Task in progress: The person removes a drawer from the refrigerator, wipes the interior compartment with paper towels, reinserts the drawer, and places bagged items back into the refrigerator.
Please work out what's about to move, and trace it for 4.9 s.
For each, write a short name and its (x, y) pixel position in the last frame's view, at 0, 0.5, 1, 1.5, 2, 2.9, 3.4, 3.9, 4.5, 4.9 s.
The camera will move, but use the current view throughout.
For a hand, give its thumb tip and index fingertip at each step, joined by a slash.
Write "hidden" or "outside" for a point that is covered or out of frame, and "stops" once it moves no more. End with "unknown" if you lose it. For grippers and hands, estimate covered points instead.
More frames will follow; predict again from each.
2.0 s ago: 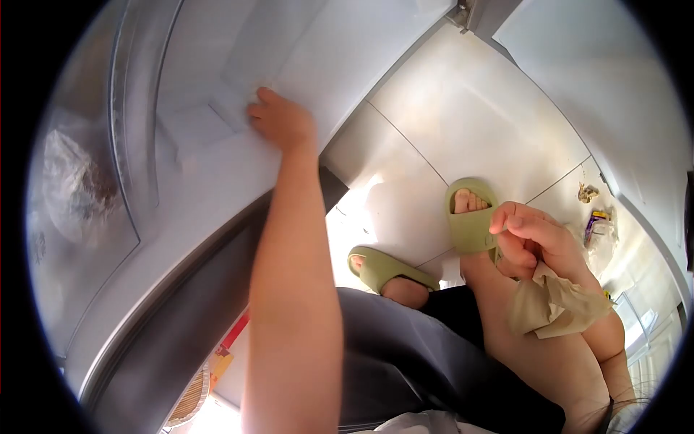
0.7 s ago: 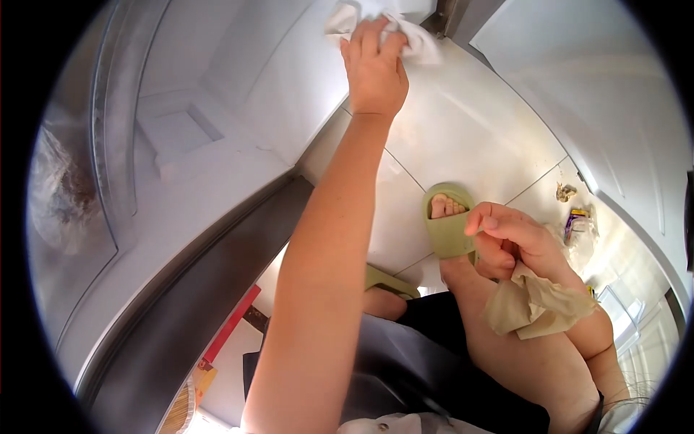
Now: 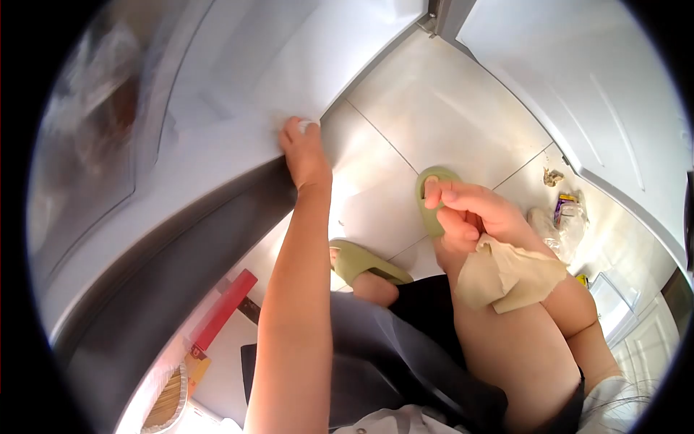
white wiping cloth: (307, 127) (278, 356) outside outside outside outside hidden hidden hidden hidden
beige paper towel: (506, 276) (502, 298) outside outside outside outside outside outside outside outside
left hand: (314, 144)/(319, 131) (267, 355)/(260, 348) outside outside outside outside outside outside outside outside
right hand: (448, 196)/(433, 206) (492, 218)/(478, 229) outside outside outside outside outside outside outside outside

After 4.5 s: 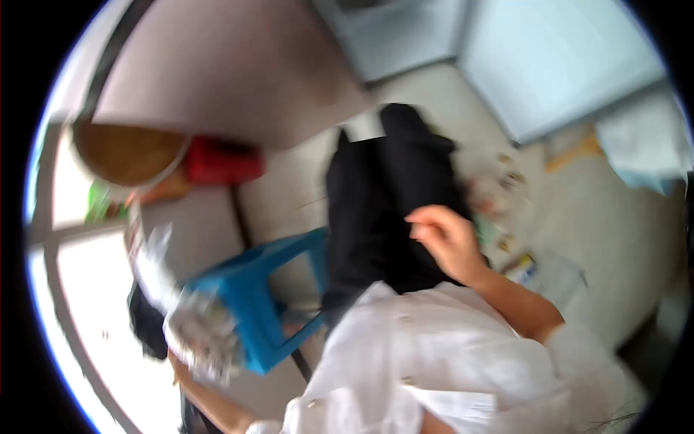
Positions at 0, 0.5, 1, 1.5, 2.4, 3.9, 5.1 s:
beige paper towel: (150, 370) (151, 370) (164, 377) hidden hidden hidden hidden
clear plastic freezer drawer: (555, 280) hidden hidden hidden (557, 313) (423, 72) (417, 71)
left hand: (162, 339)/(162, 338) (152, 376)/(152, 374) (152, 369)/(147, 370) unknown
right hand: (421, 228)/(414, 221) (414, 208)/(407, 202) (394, 216)/(388, 209) unknown

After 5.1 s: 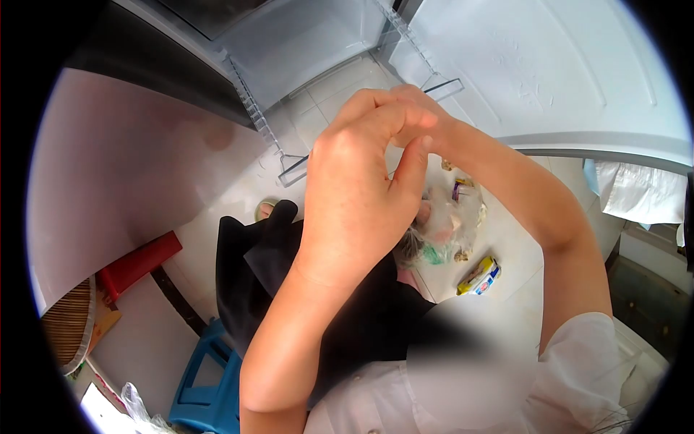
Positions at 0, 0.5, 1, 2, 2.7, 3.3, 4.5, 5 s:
clear plastic freezer drawer: (342, 98) (323, 77) (302, 53) (290, 46) (297, 67) stops
small bag of pink meat: (434, 220) (434, 220) (434, 220) (434, 220) (434, 220) (436, 217) (433, 138) (380, 152)
long bag of pale frozen meat: (472, 222) (472, 222) (472, 222) (472, 222) (472, 222) (472, 222) (472, 222) (447, 204)
left hand: (419, 142)/(427, 122) (415, 141)/(424, 119) (423, 134)/(431, 114) (397, 128)/(404, 107) (418, 126)/(426, 110) (427, 137)/(431, 122) (462, 166)/(415, 132) (362, 98)/(389, 104)
right hand: (376, 124)/(380, 123) (361, 93)/(369, 87) (359, 60)/(349, 59) (335, 49)/(323, 48) (442, 236)/(457, 207) (431, 234)/(443, 207) (456, 199)/(463, 131) (437, 216)/(453, 200)

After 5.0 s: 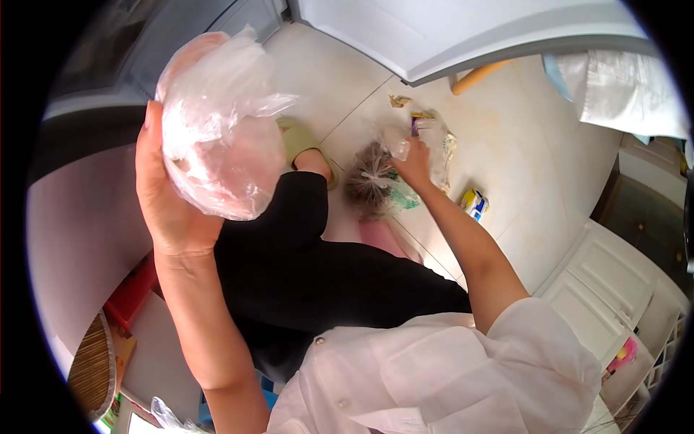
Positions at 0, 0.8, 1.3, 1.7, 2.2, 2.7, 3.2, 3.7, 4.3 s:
small bag of pink meat: (222, 128) (220, 135) (241, 109) (154, 102) (141, 122) (161, 118) (160, 121) (157, 106) (70, 167)
long bag of pale frozen meat: (397, 143) (427, 159) (432, 80) (249, 59) (79, 218) (58, 248) (55, 288) (69, 266) (233, 216)
bag of dark brown food: (371, 177) (371, 177) (371, 177) (371, 177) (371, 177) (370, 174) (371, 184) (378, 182) outside
left hand: (145, 110)/(203, 83) (139, 101)/(200, 67) (206, 90)/(260, 69) (124, 117)/(183, 61) (55, 214)/(103, 110) (60, 238)/(73, 162) (60, 236)/(71, 155) (64, 219)/(103, 145) (125, 310)/(193, 195)
right hand: (391, 158)/(406, 137) (427, 176)/(421, 165) (450, 120)/(399, 64) (217, 98)/(243, 26) (179, 226)/(132, 53) (370, 179)/(374, 174) (377, 189)/(377, 190) (390, 193)/(390, 191) outside

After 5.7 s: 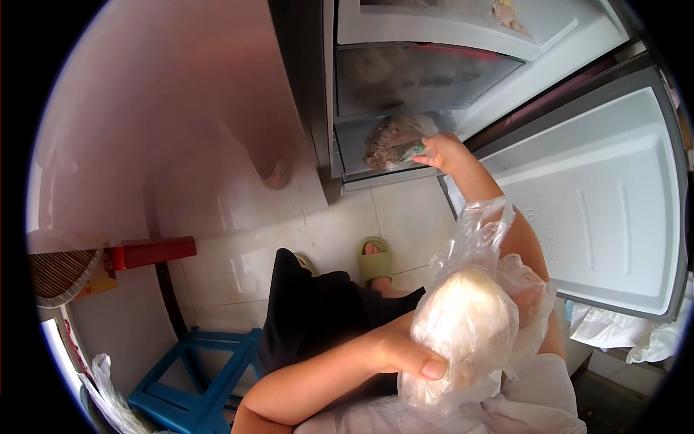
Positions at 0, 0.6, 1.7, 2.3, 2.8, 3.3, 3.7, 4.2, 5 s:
small bag of pink meat: (524, 304) (429, 253) (409, 257) (438, 243) (331, 388) outside outside outside outside
long bag of pale frozen meat: (461, 331) (373, 299) (352, 294) (388, 287) (354, 329) outside outside outside outside
bag of dark brown food: (394, 143) (355, 141) (359, 140) (358, 139) hidden hidden hidden hidden hidden
left hand: (434, 372)/(486, 315) (333, 346)/(390, 317) (315, 324)/(354, 315) (347, 331)/(384, 328) (334, 355)/(378, 280) outside outside outside outside
right hand: (419, 138)/(417, 137) (371, 122)/(372, 121) (362, 126)/(363, 121) (367, 134)/(366, 126) (517, 198)/(510, 162) unknown

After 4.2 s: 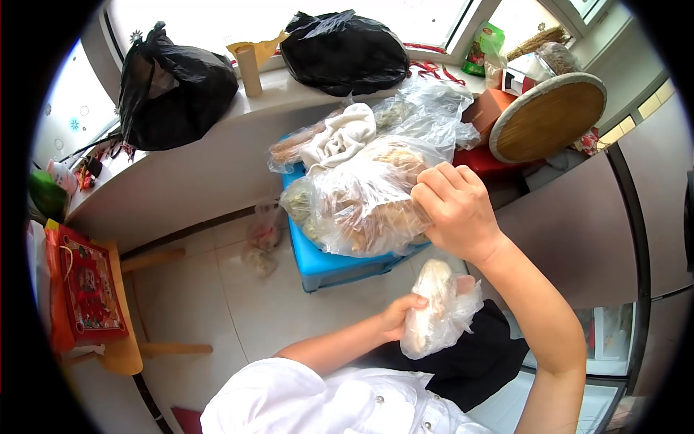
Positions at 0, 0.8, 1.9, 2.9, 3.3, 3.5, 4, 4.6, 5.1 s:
small bag of pink meat: (466, 295) (481, 299) (457, 279) (449, 306) (457, 294) (461, 296) (469, 300) (526, 329) (570, 370)
long bag of pale frozen meat: (430, 308) (447, 308) (421, 294) (420, 307) (424, 306) (429, 309) (438, 316) (512, 325) (560, 353)
large bag of tan food: (374, 197) (478, 189) (348, 125) (360, 126) stops
bag of green vegetables: (304, 206) (304, 206) (304, 206) (351, 215) (362, 220) (365, 220) (413, 240) (600, 324) (576, 362)
left hand: (423, 301)/(450, 291) (447, 299)/(479, 286) (418, 286)/(453, 270) (411, 293)/(436, 282) (417, 299)/(442, 284) unknown
right hand: (431, 205)/(427, 199) (543, 219)/(548, 207) (389, 132)/(379, 117) (400, 222)/(386, 202) (403, 213)/(394, 204) (406, 203)/(400, 195) (457, 210)/(448, 203) (613, 337)/(614, 332) (584, 372)/(585, 369)

